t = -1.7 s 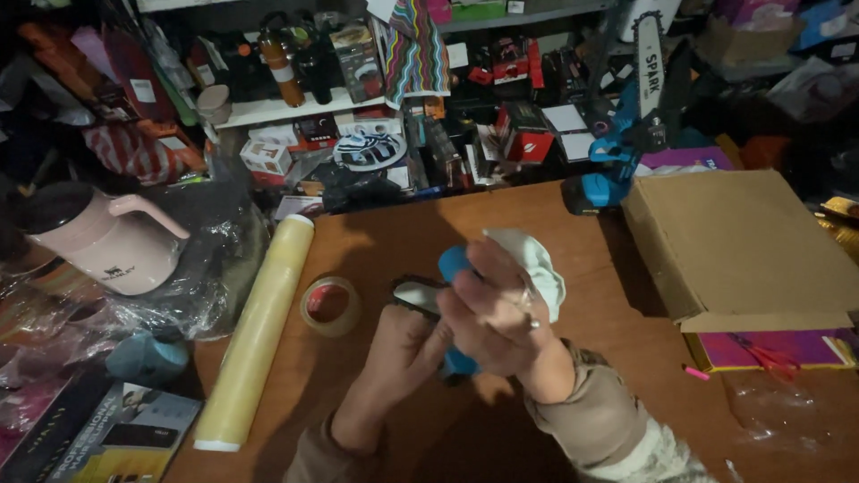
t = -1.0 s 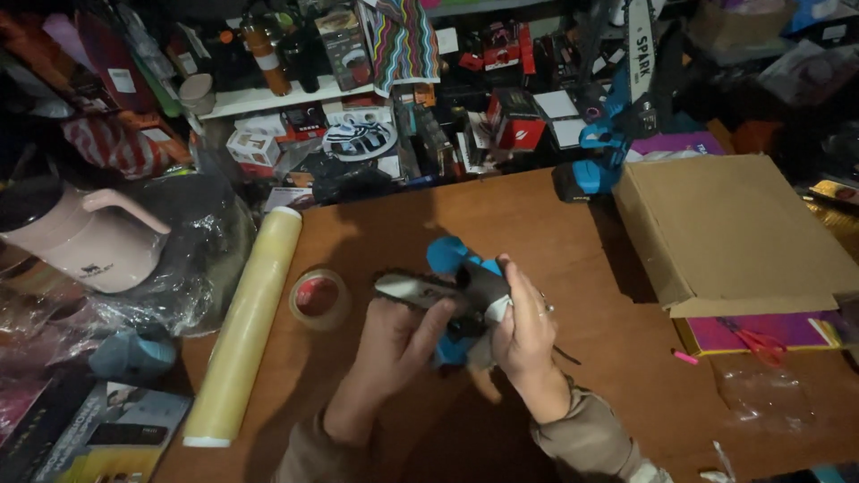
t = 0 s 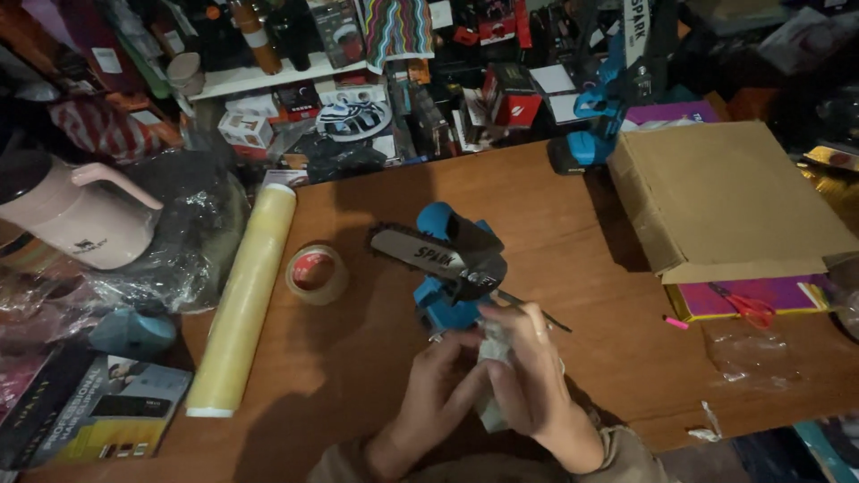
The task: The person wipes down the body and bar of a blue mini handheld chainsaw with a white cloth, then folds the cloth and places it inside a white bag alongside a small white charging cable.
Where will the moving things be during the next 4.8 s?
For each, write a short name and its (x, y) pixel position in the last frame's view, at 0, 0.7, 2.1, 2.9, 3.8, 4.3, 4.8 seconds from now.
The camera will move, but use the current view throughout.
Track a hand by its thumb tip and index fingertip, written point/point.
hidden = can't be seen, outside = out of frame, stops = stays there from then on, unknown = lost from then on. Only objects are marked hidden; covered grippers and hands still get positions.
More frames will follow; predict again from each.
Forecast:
white cloth: (494, 369) (529, 337) (512, 409) (507, 313) (527, 298) (495, 310) (468, 340)
left hand: (489, 371)/(485, 351) (487, 381)/(491, 345) (511, 417)/(504, 340) (474, 311)/(449, 230) (470, 317)/(440, 223) (451, 305)/(444, 231) (454, 304)/(444, 247)
right hand: (488, 363)/(475, 319) (544, 337)/(575, 329) (515, 370)/(498, 352) (493, 322)/(507, 304) (513, 310)/(530, 287) (487, 324)/(492, 309) (482, 360)/(477, 329)

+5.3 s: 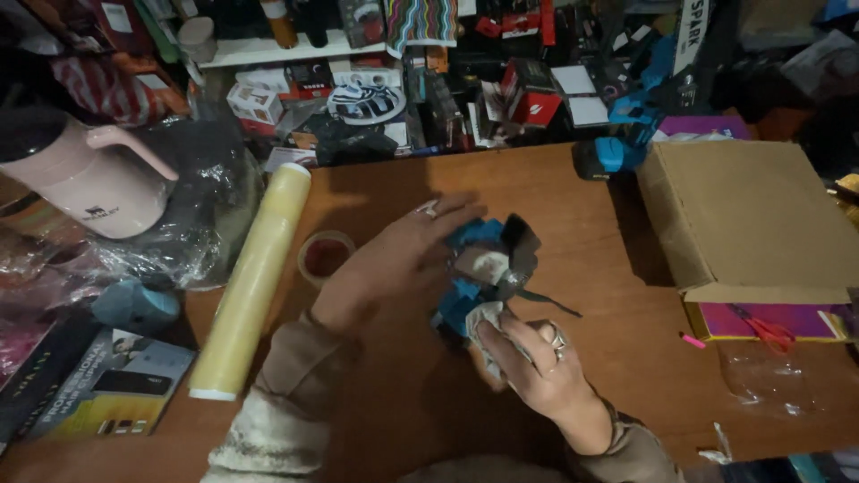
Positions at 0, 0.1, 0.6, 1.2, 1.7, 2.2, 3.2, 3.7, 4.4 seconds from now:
blue mini chainsaw: (483, 268) (486, 266) (498, 251) (499, 243) (499, 242) (494, 245) (486, 256) (487, 254) (488, 272)
white cloth: (486, 333) (494, 328) (540, 286) (484, 307) (450, 295) (461, 317) (544, 290) (514, 336) (528, 311)
left hand: (442, 269)/(479, 212) (450, 263)/(478, 214) (478, 280)/(453, 233) (466, 297)/(453, 242) (455, 292)/(447, 260) (474, 303)/(449, 250) (503, 272)/(469, 219) (497, 271)/(470, 223) (494, 325)/(467, 245)
right hand: (490, 326)/(496, 320) (501, 327)/(505, 312) (525, 296)/(547, 269) (487, 319)/(498, 289) (457, 299)/(450, 270) (460, 325)/(468, 303) (528, 312)/(548, 281) (499, 344)/(500, 342) (530, 320)/(532, 294)

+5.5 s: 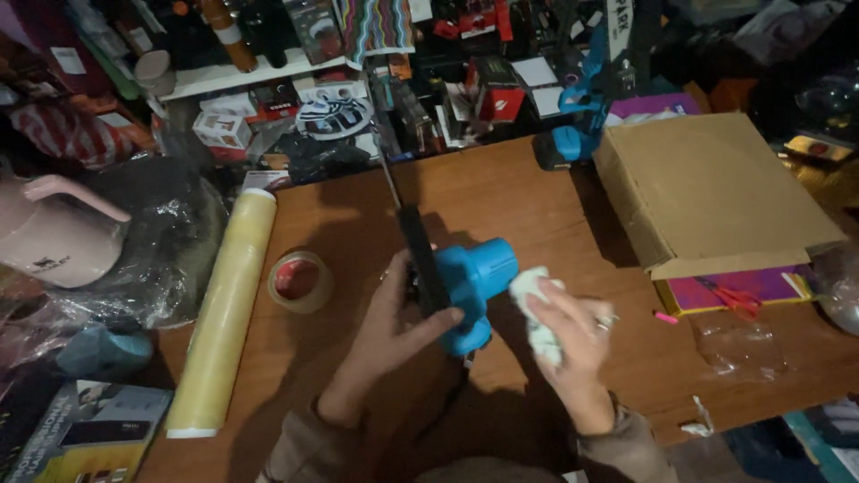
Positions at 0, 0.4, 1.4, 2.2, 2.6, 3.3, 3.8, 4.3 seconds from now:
blue mini chainsaw: (456, 279) (457, 282) (427, 218) (441, 233) (426, 217) (410, 240) (408, 255) (363, 174)
white cloth: (537, 311) (518, 339) (465, 363) (535, 281) (522, 314) (490, 323) (498, 276) (498, 282)
left hand: (455, 315)/(436, 251) (451, 316)/(435, 253) (421, 215)/(406, 202) (438, 235)/(419, 206) (422, 219)/(398, 202) (393, 276)/(385, 234) (433, 302)/(416, 293) (386, 220)/(373, 211)
right hand: (519, 326)/(514, 310) (509, 327)/(522, 311) (466, 369)/(460, 359) (537, 308)/(523, 295) (529, 334)/(511, 323) (502, 339)/(482, 328) (512, 297)/(493, 279) (516, 302)/(492, 280)

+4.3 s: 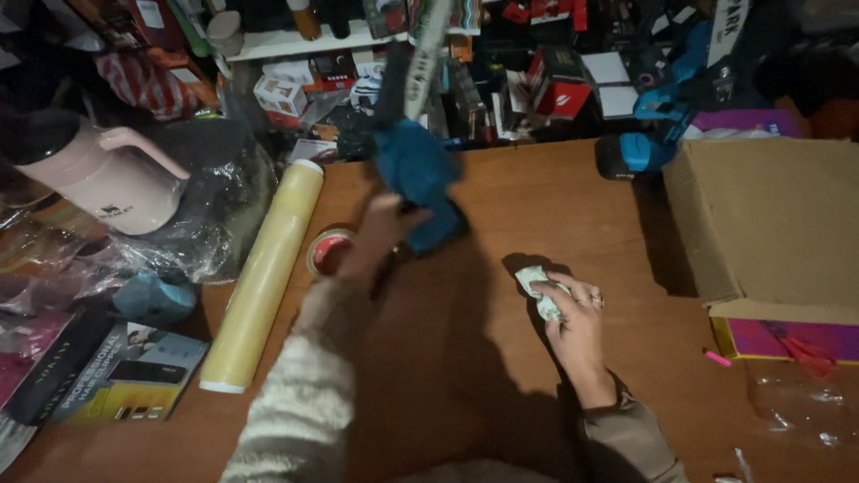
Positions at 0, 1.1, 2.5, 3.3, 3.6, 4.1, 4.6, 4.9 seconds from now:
blue mini chainsaw: (416, 161) (288, 167) stops
blue mini chainsaw: (671, 97) (671, 97) (696, 66) (483, 246) (490, 317) (487, 312) (507, 272) (485, 254)
white cloth: (538, 290) (568, 260) (677, 111) (517, 288) (570, 295) (500, 256) (477, 353) (567, 281)
left hand: (432, 211)/(419, 199) (337, 273)/(321, 250) (425, 323)/(420, 316) (466, 256)/(442, 171) (478, 229)/(484, 239) (468, 220)/(466, 254) (498, 256)/(492, 238) (501, 278)/(432, 194)
right hand: (554, 313)/(532, 287) (591, 262)/(583, 256) (677, 71)/(741, 80) (482, 258)/(531, 207) (547, 271)/(603, 224) (484, 246)/(508, 211) (476, 346)/(461, 311) (558, 300)/(579, 253)

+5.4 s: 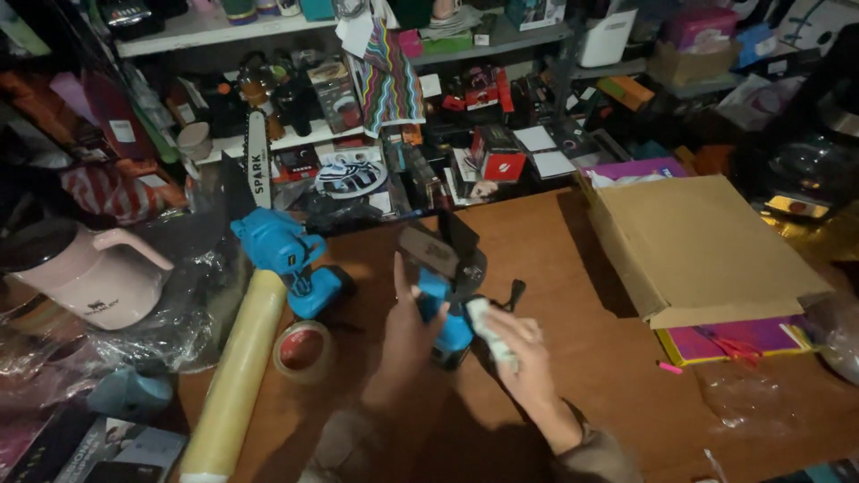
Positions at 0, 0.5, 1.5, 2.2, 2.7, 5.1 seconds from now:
blue mini chainsaw: (446, 279) (452, 269) (461, 272) (458, 291) (456, 307) (459, 304)
white cloth: (491, 333) (464, 366) (471, 348) (538, 364) (511, 340) (476, 378)
left hand: (443, 307)/(396, 258) (440, 325)/(439, 294) (443, 316)/(450, 304) (440, 307)/(445, 303) (442, 352)/(427, 319) (486, 354)/(472, 335)
right hand: (507, 347)/(484, 312) (468, 366)/(454, 357) (475, 382)/(468, 376) (550, 384)/(527, 365) (519, 353)/(508, 312) (483, 396)/(481, 369)

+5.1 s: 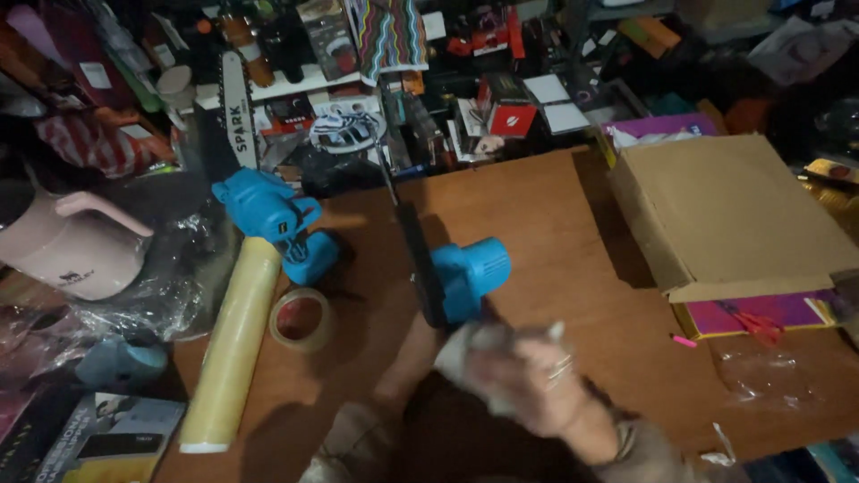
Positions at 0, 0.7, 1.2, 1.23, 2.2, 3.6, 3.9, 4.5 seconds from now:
blue mini chainsaw: (454, 275) (454, 271) (458, 269) (458, 272) (457, 265) (446, 282) (430, 290) (437, 279)
white cloth: (470, 360) (488, 216) (464, 230) (466, 242) (495, 205) (541, 252) (478, 291) (499, 282)
left hand: (481, 328)/(466, 308) (474, 330)/(469, 312) (472, 326)/(470, 301) (472, 325)/(471, 304) (465, 327)/(469, 306) (457, 337)/(454, 307) (462, 339)/(375, 217) (451, 292)/(360, 207)
right hand: (477, 378)/(475, 350) (490, 222)/(486, 224) (477, 229)/(472, 240) (477, 238)/(478, 254) (515, 211)/(495, 210) (543, 256)/(540, 238) (486, 299)/(483, 286) (494, 295)/(493, 273)

